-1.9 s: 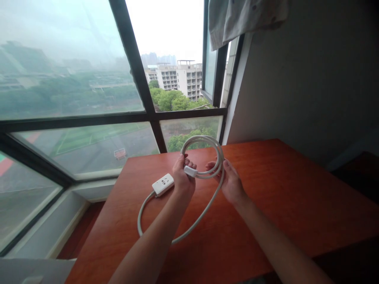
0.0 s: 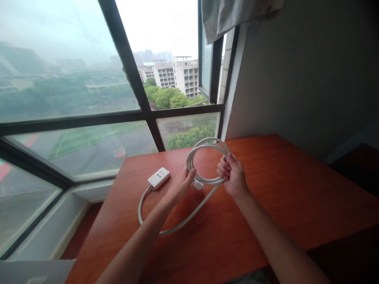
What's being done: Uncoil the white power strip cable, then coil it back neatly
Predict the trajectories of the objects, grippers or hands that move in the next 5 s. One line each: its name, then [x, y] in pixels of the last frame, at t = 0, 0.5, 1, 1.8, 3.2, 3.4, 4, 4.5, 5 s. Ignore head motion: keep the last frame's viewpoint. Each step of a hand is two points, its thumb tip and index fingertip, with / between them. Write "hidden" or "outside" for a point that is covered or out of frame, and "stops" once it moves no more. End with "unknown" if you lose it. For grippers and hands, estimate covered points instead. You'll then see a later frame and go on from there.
white power strip with cable: [201, 180] [201, 180] [202, 182] [202, 190] [197, 185] [196, 188] [200, 190] [205, 195] [205, 197]
left hand: [195, 171]/[196, 170] [201, 163]/[199, 160] [197, 168]/[196, 167] [208, 157]/[202, 161] [192, 164]/[189, 166] [198, 162]/[194, 158] [198, 156]/[196, 163] [204, 173]/[203, 170] [212, 183]/[214, 161]
right hand: [231, 154]/[227, 163] [228, 157]/[225, 166] [226, 155]/[223, 163] [216, 154]/[214, 161] [212, 171]/[214, 166] [212, 171]/[213, 165] [214, 168]/[213, 163] [214, 170]/[211, 167] [210, 175]/[206, 172]

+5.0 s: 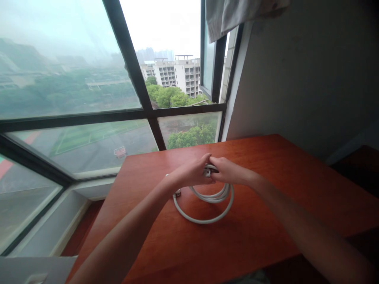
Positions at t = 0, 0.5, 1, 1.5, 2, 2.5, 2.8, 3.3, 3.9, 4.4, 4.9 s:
white power strip with cable: [206, 196] [204, 188] [205, 190] [209, 191] [210, 189] [212, 190] [213, 191] stops
left hand: [213, 183]/[216, 160] [205, 161]/[201, 162] [203, 168]/[200, 172] [209, 178]/[203, 177] [186, 183]/[183, 176] [194, 178]/[195, 175] [197, 168]/[202, 170] [211, 189]/[207, 172] [206, 184]/[204, 170] [208, 193]/[201, 175] [208, 197]/[204, 174]
right hand: [212, 175]/[207, 171] [219, 168]/[217, 165] [224, 158]/[222, 165] [223, 163]/[222, 169] [227, 165]/[227, 172] [225, 166]/[226, 174] [219, 167]/[221, 175] [218, 168]/[220, 175] [215, 175]/[210, 168] [214, 176]/[211, 168] [218, 177]/[214, 168]

